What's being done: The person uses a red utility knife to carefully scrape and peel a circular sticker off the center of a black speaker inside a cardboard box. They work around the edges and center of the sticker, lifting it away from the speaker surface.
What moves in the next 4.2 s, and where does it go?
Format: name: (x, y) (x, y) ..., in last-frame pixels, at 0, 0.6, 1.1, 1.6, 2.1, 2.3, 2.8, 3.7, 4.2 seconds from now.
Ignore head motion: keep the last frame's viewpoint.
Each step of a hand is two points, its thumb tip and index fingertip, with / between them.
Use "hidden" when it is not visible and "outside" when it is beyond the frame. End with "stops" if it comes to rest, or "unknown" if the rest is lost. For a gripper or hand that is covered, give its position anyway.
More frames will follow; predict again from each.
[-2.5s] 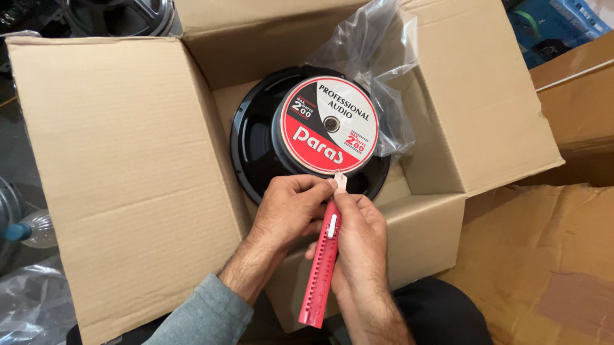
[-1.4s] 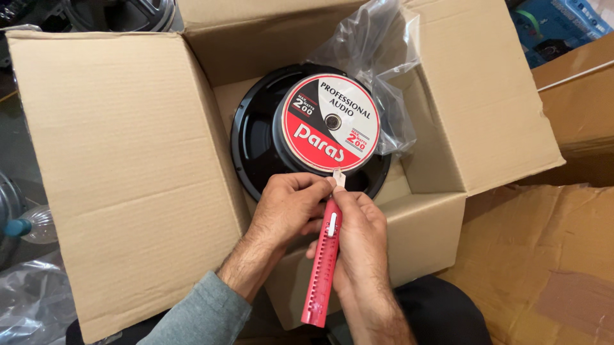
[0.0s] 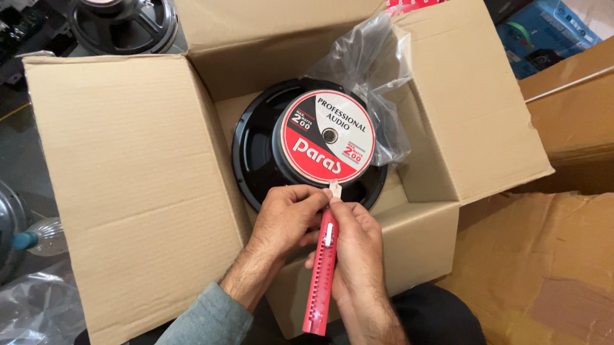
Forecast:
red utility knife: (325, 259) (326, 256) (307, 254) (354, 234) (355, 231) (376, 216) (428, 179) (408, 190) (410, 190)
left hand: (326, 191)/(331, 207) (328, 187)/(335, 202) (332, 177)/(330, 164) (340, 182)/(331, 173) (336, 176)/(327, 174) (335, 174)/(326, 170) (334, 173)/(325, 170) (334, 170)/(323, 167) (338, 172)/(328, 172)
right hand: (338, 198)/(328, 211) (342, 196)/(331, 209) (343, 206)/(331, 208) (384, 186)/(373, 193) (385, 185)/(370, 191) (399, 169)/(387, 176) (391, 179)/(391, 162) (366, 195)/(366, 173) (368, 196)/(367, 174)

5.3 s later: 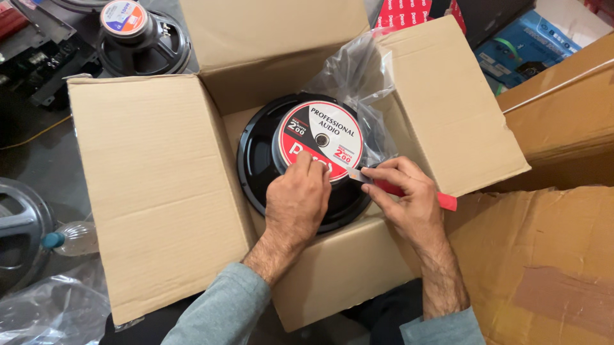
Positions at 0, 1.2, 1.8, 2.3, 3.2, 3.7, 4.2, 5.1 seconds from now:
red utility knife: (400, 189) (392, 186) (389, 186) stops
left hand: (330, 173)/(319, 174) (319, 161)/(311, 163) (287, 137)/(283, 144) stops
right hand: (364, 189)/(366, 169) (353, 197)/(346, 179) (352, 196)/(344, 184) (354, 196)/(341, 186) (351, 193)/(336, 183) stops

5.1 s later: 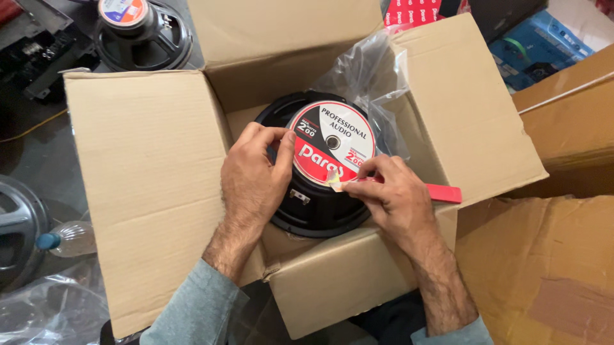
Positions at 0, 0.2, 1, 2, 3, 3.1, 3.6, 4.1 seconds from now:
red utility knife: (397, 190) (393, 187) (399, 186) (395, 182) (395, 176) stops

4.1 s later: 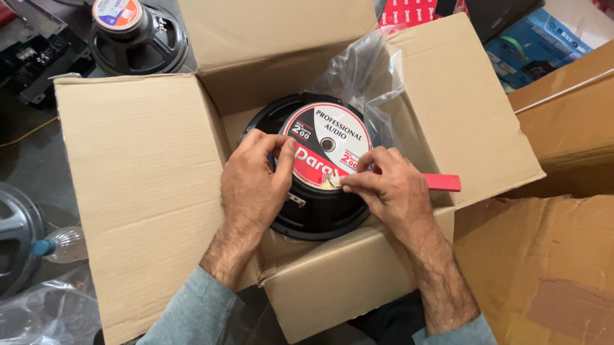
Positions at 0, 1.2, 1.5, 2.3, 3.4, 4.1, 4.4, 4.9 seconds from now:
left hand: (294, 141)/(289, 146) (295, 142)/(288, 146) (294, 141)/(290, 145) (296, 140)/(291, 145) (323, 175)/(314, 174) (326, 178)/(317, 177) (326, 176)/(315, 177) (324, 174)/(312, 177)

